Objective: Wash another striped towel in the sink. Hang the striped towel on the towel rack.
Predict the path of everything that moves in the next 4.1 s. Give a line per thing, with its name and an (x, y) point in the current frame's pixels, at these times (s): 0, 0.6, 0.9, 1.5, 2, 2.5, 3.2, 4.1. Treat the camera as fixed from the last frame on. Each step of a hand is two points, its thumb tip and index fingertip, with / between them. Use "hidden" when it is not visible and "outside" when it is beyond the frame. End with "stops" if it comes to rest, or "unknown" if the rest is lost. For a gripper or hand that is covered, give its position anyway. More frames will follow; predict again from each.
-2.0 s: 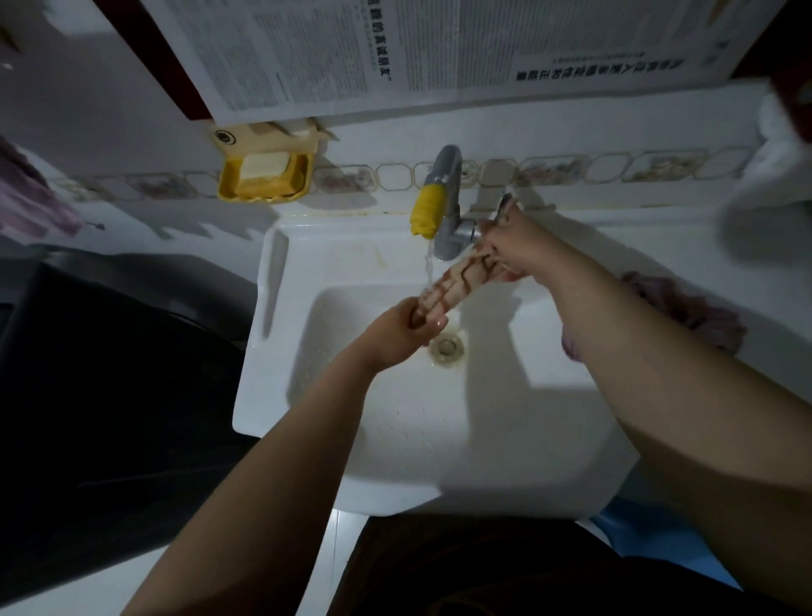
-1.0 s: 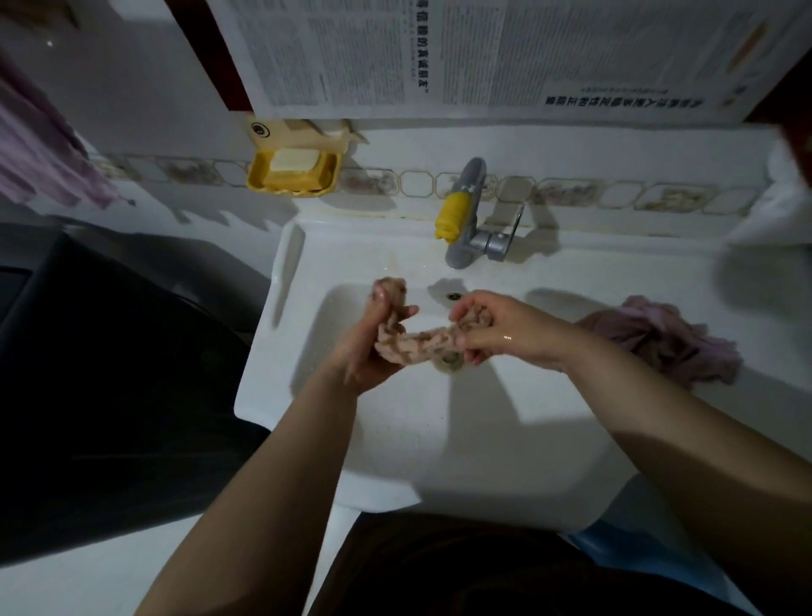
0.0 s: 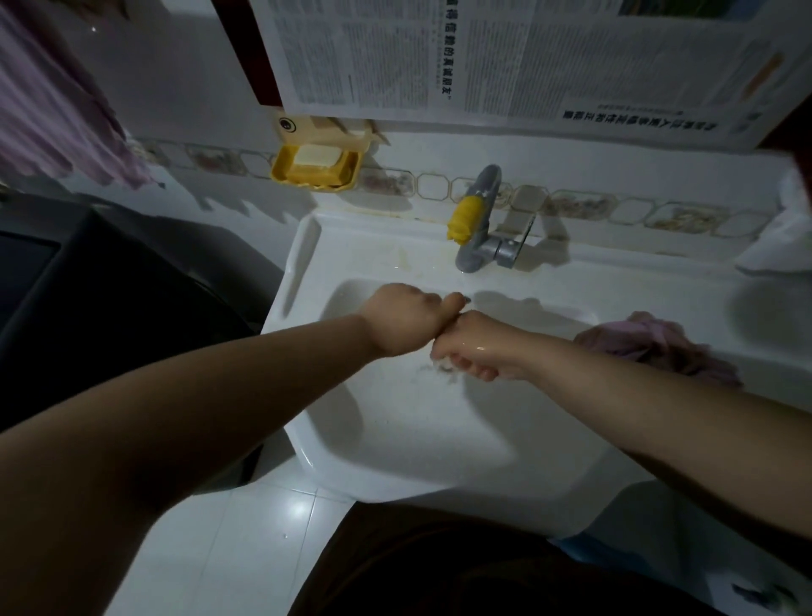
peach striped towel: (444, 356) (443, 347) (447, 398) (457, 343) (462, 334) (459, 327) (427, 344) (117, 279)
left hand: (447, 312)/(457, 291) (441, 368)/(429, 375) (504, 404)/(476, 414) (454, 347)/(442, 325) (489, 319)/(495, 292) (489, 297)/(494, 283) (436, 331)/(432, 298) (84, 206)/(101, 217)
right hand: (437, 356)/(447, 350) (469, 363)/(466, 295) (449, 344)/(432, 330) (469, 338)/(470, 332) (436, 359)/(468, 353) (424, 358)/(467, 361) (407, 344)/(429, 373) (93, 216)/(103, 199)

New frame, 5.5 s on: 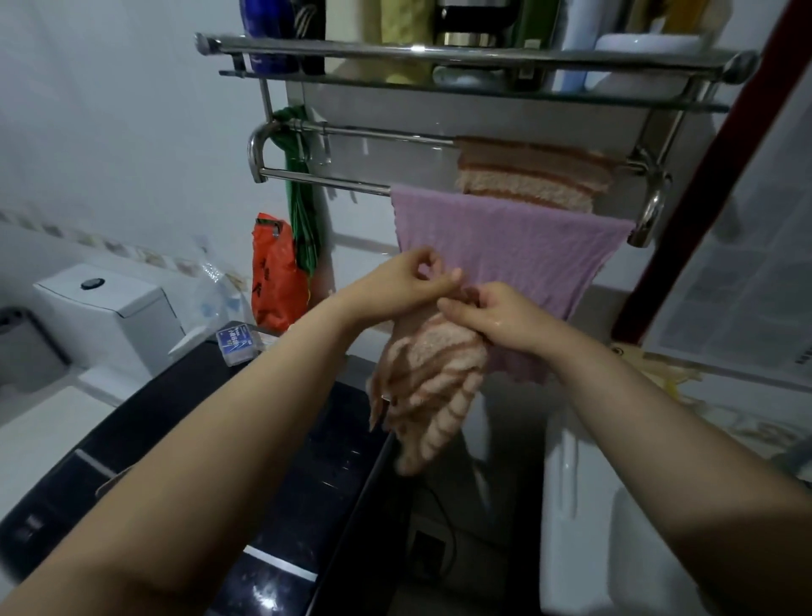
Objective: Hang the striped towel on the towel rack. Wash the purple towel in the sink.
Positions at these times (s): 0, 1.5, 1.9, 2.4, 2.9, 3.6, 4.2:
peach striped towel: (429, 378) (342, 226) (351, 234) (340, 226) (339, 204) hidden hidden
left hand: (466, 270)/(451, 280) (346, 161)/(322, 126) (340, 156)/(330, 178) (306, 179)/(297, 162) (370, 226)/(368, 226) (730, 485)/(735, 490) outside
right hand: (433, 307)/(438, 318) (343, 194)/(375, 197) (374, 160)/(392, 158) (374, 186)/(382, 187) (409, 219)/(398, 212) (782, 515)/(762, 511) outside

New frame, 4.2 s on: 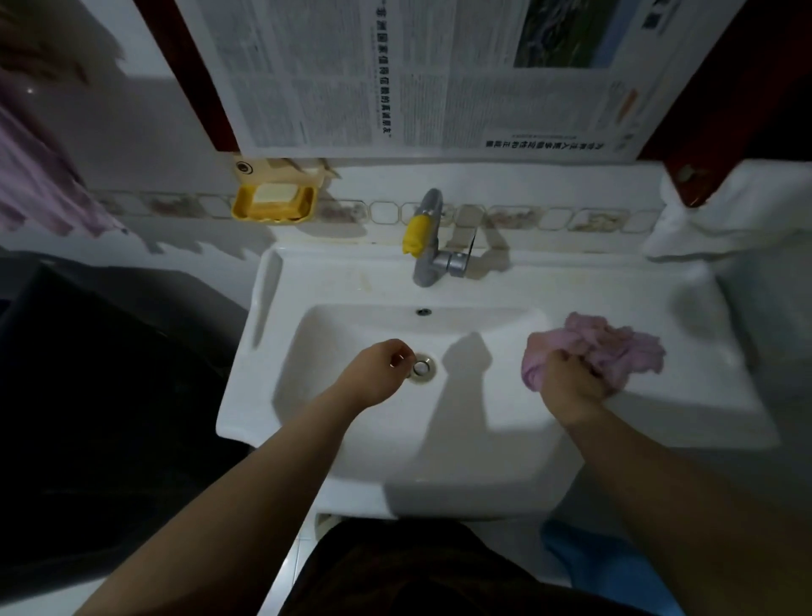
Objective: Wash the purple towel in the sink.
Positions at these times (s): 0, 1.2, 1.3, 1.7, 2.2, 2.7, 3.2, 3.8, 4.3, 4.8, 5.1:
purple towel: (591, 352) (367, 386) (367, 381) (366, 373) (380, 359) (395, 342) (401, 316) (404, 306) (406, 304) (398, 323) (406, 321)
round metal drain stopper: (421, 367) (419, 365) (420, 365) (420, 366) (420, 362) (419, 357) stops
left hand: (409, 357)/(410, 363) (346, 371)/(342, 369) (347, 374)/(344, 371) (363, 373)/(364, 367) (365, 346)/(377, 348) (380, 318)/(372, 307) (400, 300)/(418, 303) (388, 285)/(407, 277) (393, 281)/(414, 283) (382, 303)/(397, 320) (395, 300)/(422, 331)
right hand: (552, 378)/(560, 361) (432, 384)/(426, 359) (424, 390)/(425, 367) (420, 396)/(420, 376) (395, 359)/(420, 374) (406, 350)/(404, 339) (481, 218)/(497, 232) (473, 251)/(476, 257) (469, 230)/(470, 266) (396, 281)/(405, 301) (411, 261)/(409, 271)

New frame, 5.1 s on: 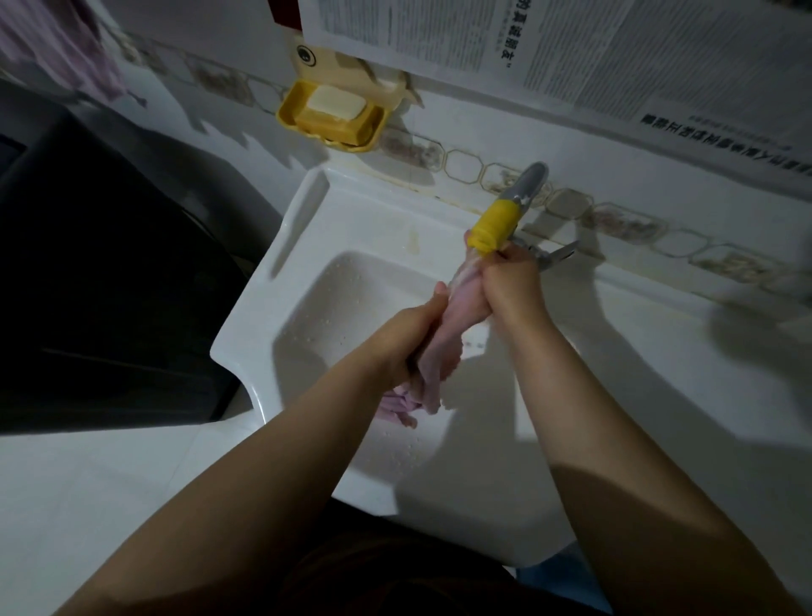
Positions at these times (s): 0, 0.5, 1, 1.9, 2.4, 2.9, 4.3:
purple towel: (440, 340) (423, 372) (434, 343) (435, 337) (402, 341) (428, 373) (434, 360)
left hand: (438, 287)/(458, 332) (431, 268)/(445, 287) (446, 270)/(464, 317) (447, 281)/(455, 311) (437, 297)/(424, 305) (437, 264)/(452, 288) (458, 269)/(478, 304)
right hand: (475, 244)/(467, 257) (423, 260)/(424, 292) (454, 247)/(457, 270) (462, 252)/(468, 256) (464, 266)/(454, 270) (439, 249)/(441, 284) (453, 249)/(453, 280)

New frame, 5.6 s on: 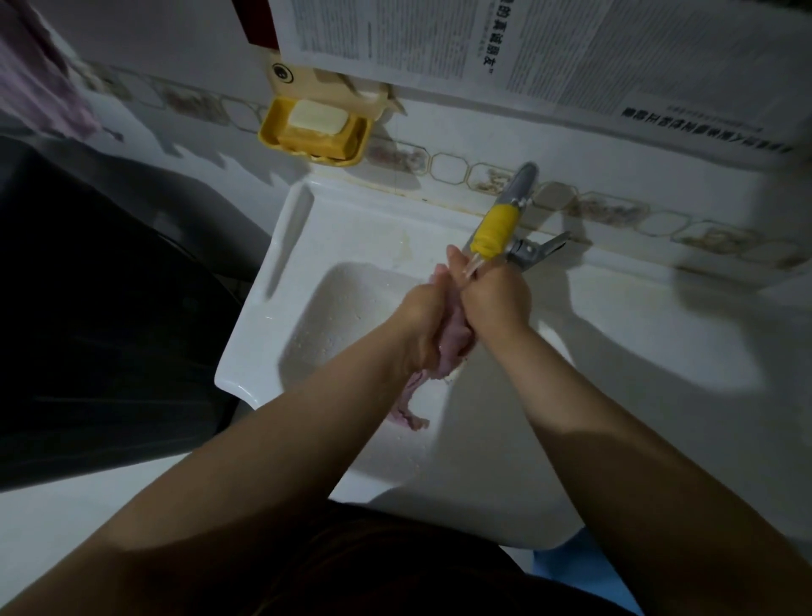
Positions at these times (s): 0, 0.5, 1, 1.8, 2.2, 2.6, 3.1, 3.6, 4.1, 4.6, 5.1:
purple towel: (444, 340) (421, 317) (419, 374) (424, 337) (422, 328) (431, 327) (438, 341) (438, 319) (452, 347) (439, 324) (437, 322)
left hand: (445, 258)/(469, 299) (410, 251)/(423, 273) (432, 265)/(447, 287) (387, 300)/(387, 304) (434, 269)/(435, 300) (425, 285)/(444, 294) (466, 301)/(474, 315) (400, 234)/(395, 259) (453, 276)/(460, 298) (429, 266)/(439, 276) (395, 294)/(397, 304)
right hand: (449, 247)/(464, 275) (466, 295)/(469, 299) (431, 250)/(427, 280) (454, 300)/(452, 293) (458, 278)/(451, 277) (455, 278)/(452, 287) (474, 253)/(452, 277) (476, 288)/(472, 304) (473, 246)/(461, 279) (446, 257)/(446, 290) (463, 289)/(458, 301)

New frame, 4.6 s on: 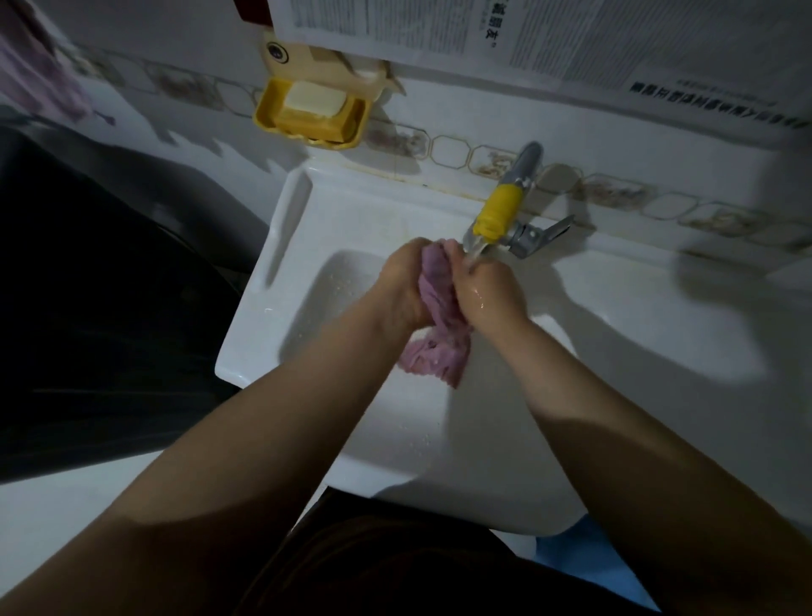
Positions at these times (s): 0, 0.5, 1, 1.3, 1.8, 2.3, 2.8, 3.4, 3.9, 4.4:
purple towel: (440, 311) (439, 309) (465, 304) (456, 287) (440, 332) (439, 302) (435, 297) (454, 315) (453, 309) (449, 346)
left hand: (430, 252)/(441, 261) (396, 281)/(398, 291) (456, 258)/(450, 289) (418, 233)/(450, 259) (428, 242)/(460, 271) (436, 274)/(433, 273) (420, 259)/(429, 271) (446, 241)/(464, 267) (421, 292)/(432, 312) (439, 251)/(458, 279)
right hand: (447, 242)/(447, 276) (465, 275)/(460, 287) (467, 251)/(451, 253) (474, 252)/(474, 268) (435, 244)/(435, 275) (446, 291)/(442, 313) (449, 255)/(435, 288) (456, 236)/(443, 268) (492, 237)/(472, 260) (443, 251)/(435, 283)

